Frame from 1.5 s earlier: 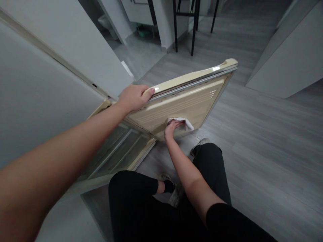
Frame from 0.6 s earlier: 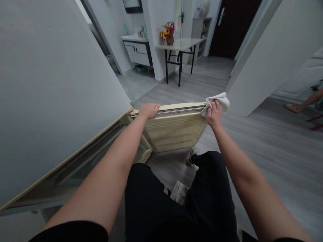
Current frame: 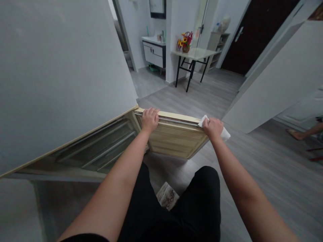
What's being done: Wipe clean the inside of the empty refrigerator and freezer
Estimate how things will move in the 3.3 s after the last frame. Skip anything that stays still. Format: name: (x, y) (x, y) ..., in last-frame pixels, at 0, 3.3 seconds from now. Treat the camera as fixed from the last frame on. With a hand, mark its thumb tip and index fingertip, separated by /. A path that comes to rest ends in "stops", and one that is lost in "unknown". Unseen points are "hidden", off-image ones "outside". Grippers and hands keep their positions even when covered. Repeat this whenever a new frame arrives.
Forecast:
white cleaning cloth: (216, 128) (98, 241)
small freezer door with cream ribbed lining: (174, 134) (116, 160)
left hand: (158, 115)/(160, 110) outside/(77, 239)
right hand: (206, 119)/(207, 123) (101, 231)/(95, 228)

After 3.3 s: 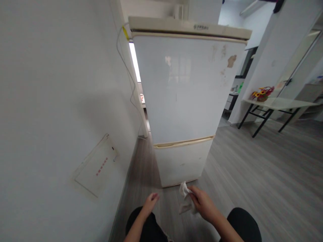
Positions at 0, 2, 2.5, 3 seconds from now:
white cleaning cloth: (186, 198) hidden hidden (220, 207)
left hand: (160, 195)/(159, 195) (154, 218)/(157, 216) (157, 213)/(158, 214) (156, 213)/(157, 213)

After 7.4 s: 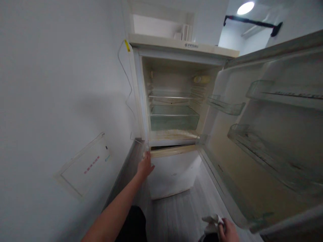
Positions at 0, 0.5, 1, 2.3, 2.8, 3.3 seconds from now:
white cleaning cloth: hidden (208, 223) outside outside outside (320, 226)
small freezer door with cream ribbed lining: (175, 173) (189, 181) (209, 202) (224, 197) (224, 193) (224, 193)
large white refrigerator door: (260, 138) (260, 138) (260, 138) (260, 138) (260, 138) (301, 132)
left hand: (153, 165)/(149, 153) (174, 229)/(178, 203) outside/(225, 235) outside outside outside

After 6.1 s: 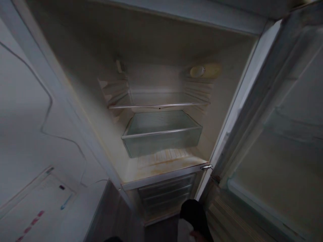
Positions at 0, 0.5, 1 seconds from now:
white cleaning cloth: hidden (182, 206) (186, 226)

